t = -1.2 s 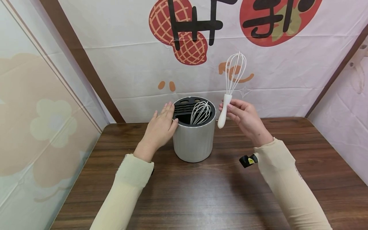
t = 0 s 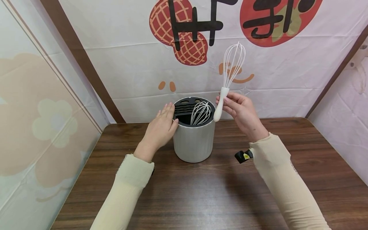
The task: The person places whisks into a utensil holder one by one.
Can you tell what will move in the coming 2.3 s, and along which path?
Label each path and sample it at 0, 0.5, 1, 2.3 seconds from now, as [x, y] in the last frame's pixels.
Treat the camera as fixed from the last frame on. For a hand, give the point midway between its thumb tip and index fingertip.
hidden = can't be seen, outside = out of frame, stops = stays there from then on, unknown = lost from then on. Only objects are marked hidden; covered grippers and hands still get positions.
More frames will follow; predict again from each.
white whisk: [227, 83] [224, 81] [221, 80] [205, 92]
right hand: [213, 96] [211, 94] [207, 93] [198, 103]

